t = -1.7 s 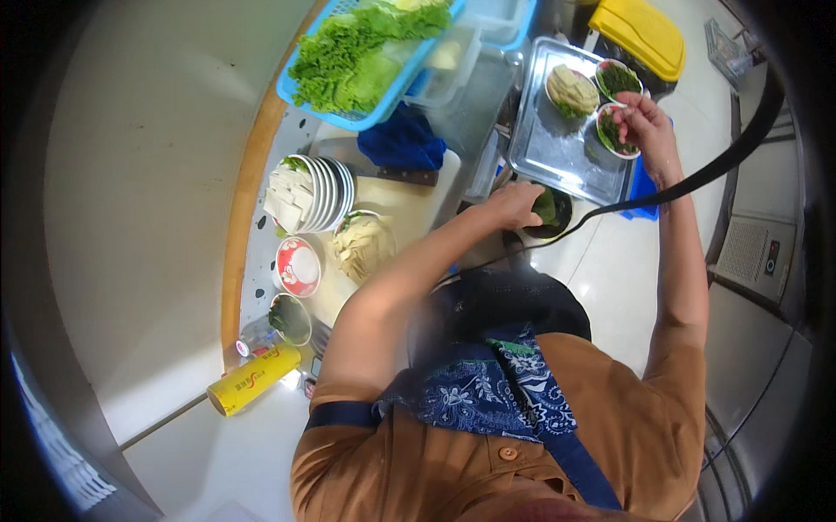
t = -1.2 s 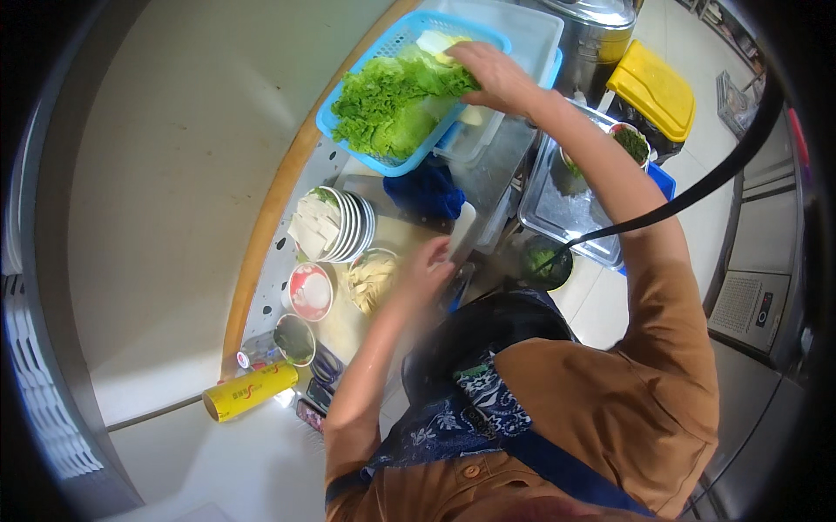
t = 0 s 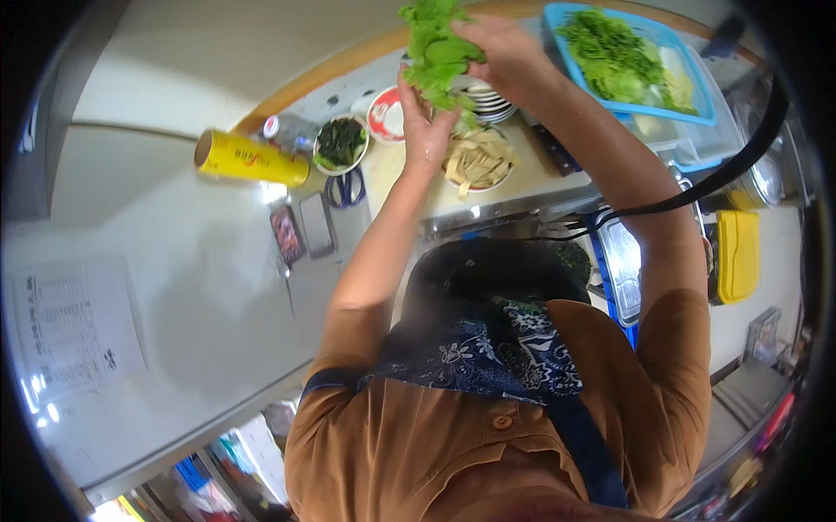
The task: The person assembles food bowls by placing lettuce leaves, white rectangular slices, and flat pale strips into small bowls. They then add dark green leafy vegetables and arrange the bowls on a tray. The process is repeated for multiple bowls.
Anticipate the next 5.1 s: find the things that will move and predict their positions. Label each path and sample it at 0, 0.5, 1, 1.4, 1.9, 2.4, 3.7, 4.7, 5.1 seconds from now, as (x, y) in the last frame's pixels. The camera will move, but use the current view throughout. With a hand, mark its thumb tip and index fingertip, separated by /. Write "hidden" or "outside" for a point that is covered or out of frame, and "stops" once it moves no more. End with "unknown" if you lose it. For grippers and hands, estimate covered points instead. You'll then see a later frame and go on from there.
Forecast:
bright green frilly lettuce leaf: (438, 52) (324, 171) (348, 160) (378, 143) (387, 107) (397, 95) (517, 10) hidden hidden
large dark-edged lettuce leaf: hidden hidden hidden hidden hidden hidden (668, 40) (604, 7) outside
red and white patterned bowl: (391, 115) (402, 115) (413, 149) (359, 154) stops
left hand: (458, 104)/(409, 67) (325, 195)/(336, 184) (337, 182)/(353, 172) (365, 169)/(383, 160) (373, 133)/(387, 118) (378, 121)/(393, 109) (496, 31)/(504, 28) (576, 14)/outside outside
right hand: (457, 56)/(448, 26) (413, 142)/(414, 140) (416, 184)/(418, 182) (392, 182)/(386, 172) (475, 108)/(470, 89) (594, 59)/(596, 38) (692, 12)/(685, 7) outside outside

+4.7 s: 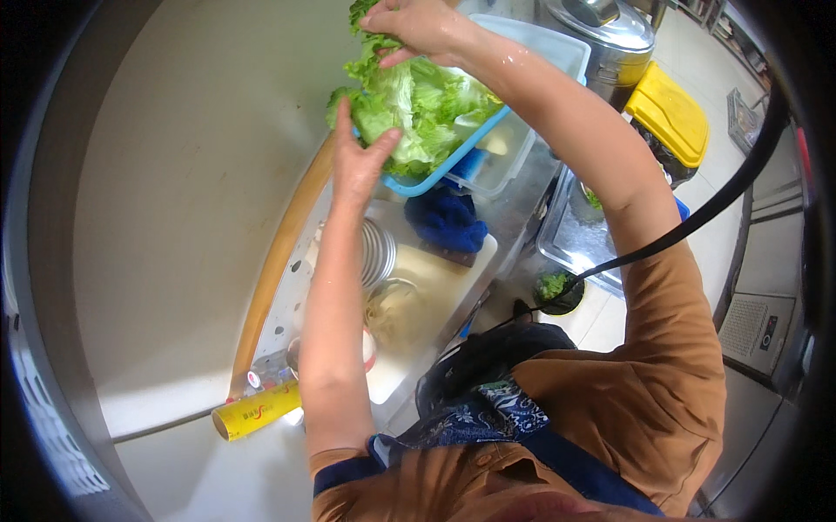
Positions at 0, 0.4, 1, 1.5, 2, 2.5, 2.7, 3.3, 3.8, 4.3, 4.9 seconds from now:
large dark-edged lettuce leaf: (398, 98) (344, 135) (305, 192) (339, 163) (364, 149) (394, 240) stops
broad pale-ribbed lettuce leaf: hidden hidden hidden (404, 91) (419, 32) (344, 159) (324, 249) (314, 335) (359, 394) (357, 383) (353, 379)
left hand: (389, 128)/(352, 103) (326, 168)/(327, 154) (293, 226)/(298, 210) (314, 194)/(322, 183) (342, 158)/(316, 157) (331, 223)/(333, 207) (344, 301)/(344, 272) (349, 360)/(339, 353) (367, 388)/(361, 383) (367, 381)/(360, 375) (356, 371)/(352, 366)
right hand: (363, 23)/(364, 36) (346, 77)/(348, 85) (391, 113)/(393, 87) (412, 87)/(409, 65) (416, 9)/(417, 12) (354, 116)/(334, 115) (333, 216)/(315, 214) (356, 364)/(338, 358) (380, 393)/(359, 383) (377, 380)/(355, 364) (376, 375)/(353, 362)

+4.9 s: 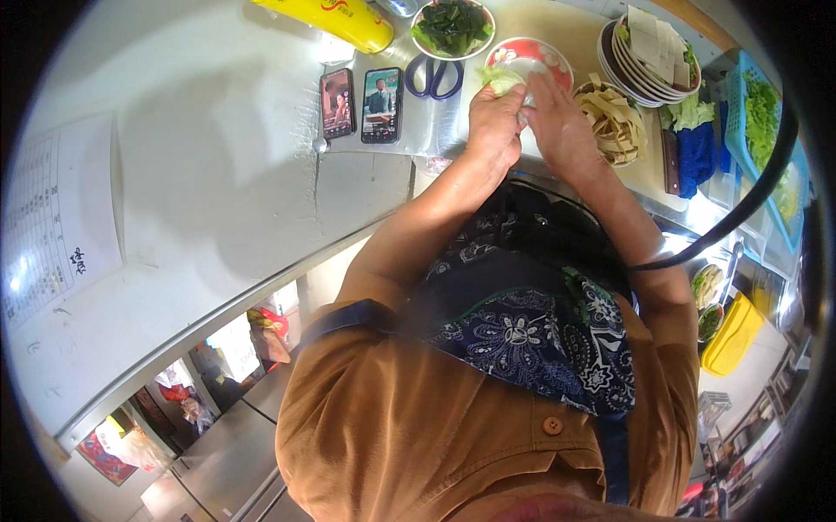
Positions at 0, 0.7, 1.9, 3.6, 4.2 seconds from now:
broad pale-ribbed lettuce leaf: (503, 82) (528, 47) (541, 67) (538, 85) (536, 96)
white rectangular slice: hidden hidden hidden (652, 61) (509, 63)
left hand: (521, 84)/(522, 74) (481, 80)/(473, 65) (516, 121)/(527, 80) (524, 145)/(527, 103) (504, 94)/(508, 68)
right hand: (528, 111)/(534, 76) (521, 82)/(515, 70) (517, 119)/(520, 94) (644, 25)/(630, 11) (513, 70)/(507, 70)

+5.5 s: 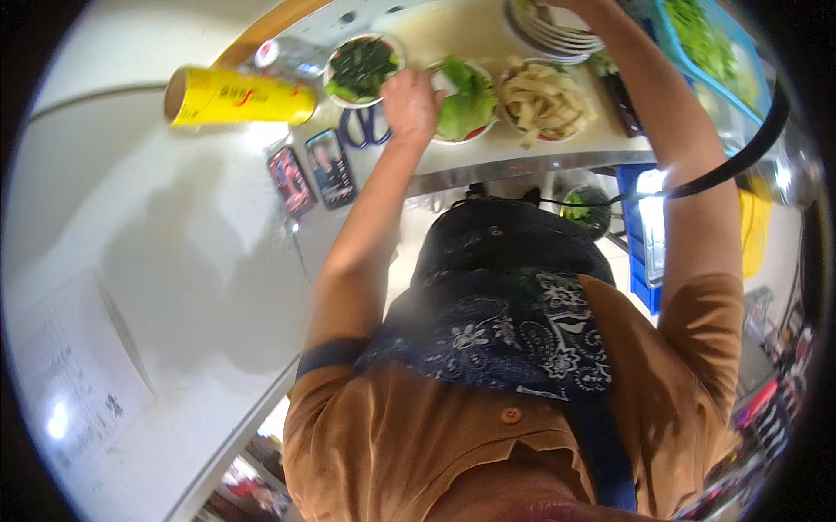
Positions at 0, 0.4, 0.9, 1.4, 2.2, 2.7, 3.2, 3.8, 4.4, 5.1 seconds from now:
white rectangular slice: hidden hidden (565, 22) (464, 74) (473, 74) stops
white rectangular slice: hidden hidden hidden hidden hidden hidden (479, 53) (468, 71) (459, 87) (459, 87)
white rectangular slice: hidden hidden hidden hidden hidden hidden hidden hidden (573, 10) (524, 27)
left hand: (440, 97)/(431, 78) (442, 86)/(437, 76) (435, 77)/(430, 71) (433, 72)/(428, 65) (428, 91)/(423, 70) (439, 123)/(437, 104) (432, 124)/(431, 106) (452, 119)/(455, 110) (461, 124)/(463, 114) (449, 125)/(454, 117)
right hand: outside outside outside (470, 64)/(463, 58) (544, 3)/outside outside (493, 38)/(486, 28) (467, 83)/(464, 75) (578, 18)/outside (535, 21)/(533, 7)

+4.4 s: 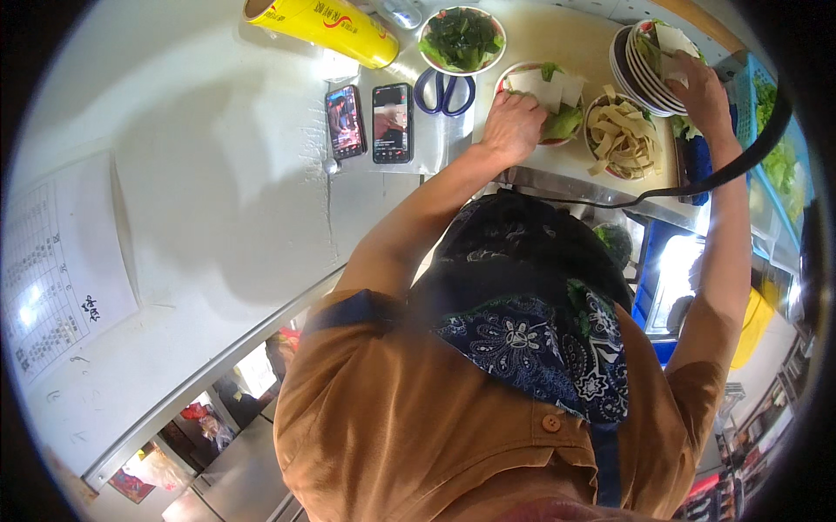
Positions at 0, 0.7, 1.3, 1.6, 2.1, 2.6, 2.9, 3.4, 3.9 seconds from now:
white rectangular slice: (674, 68) (630, 66) (513, 92) (515, 94) (517, 95) (524, 98) (521, 99) (522, 100) (516, 105)
left hand: (535, 126)/(539, 119) (525, 124)/(533, 118) (504, 121)/(507, 113) (507, 121)/(508, 116) (510, 120)/(510, 118) (512, 86)/(510, 84) (514, 74)/(514, 68) (522, 74)/(511, 66) (514, 77)/(509, 70)
right hand: (675, 77)/(680, 52) (643, 66)/(646, 53) (517, 103)/(513, 91) (527, 118)/(523, 108) (535, 114)/(535, 102) (541, 111)/(540, 103) (542, 107)/(541, 97) (544, 101)/(541, 90) (531, 99)/(532, 89)

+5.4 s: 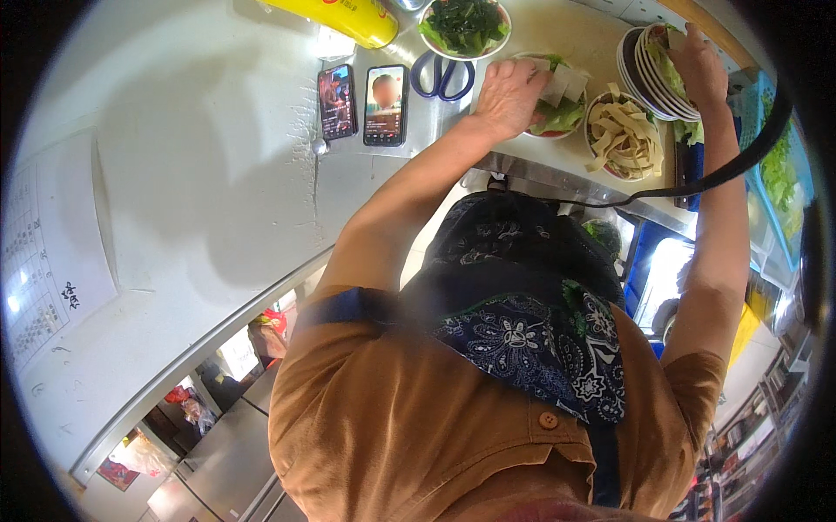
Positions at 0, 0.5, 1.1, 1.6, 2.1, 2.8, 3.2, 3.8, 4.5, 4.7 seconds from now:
white rectangular slice: (677, 40) (674, 37) (613, 57) (547, 85) (548, 89) hidden hidden (550, 92) (568, 99) (568, 99)
white rectangular slice: hidden hidden hidden hidden hidden hidden (699, 81) (699, 81) (692, 51) (693, 49)
left hand: (540, 116)/(547, 78) (545, 106)/(552, 73) (534, 110)/(533, 77) (529, 109)/(527, 73) (525, 108)/(526, 70) (524, 105)/(529, 69) (523, 109)/(525, 72) (521, 108)/(525, 73) (529, 112)/(531, 76) (543, 122)/(547, 99)
right hand: (674, 44)/(687, 26) (676, 38)/(687, 22) (613, 62)/(610, 43) (553, 117)/(551, 104) (553, 104)/(556, 93) (543, 100)/(551, 88) (540, 99)/(551, 83) (558, 94)/(560, 87) (695, 63)/(710, 71) (690, 59)/(709, 58)

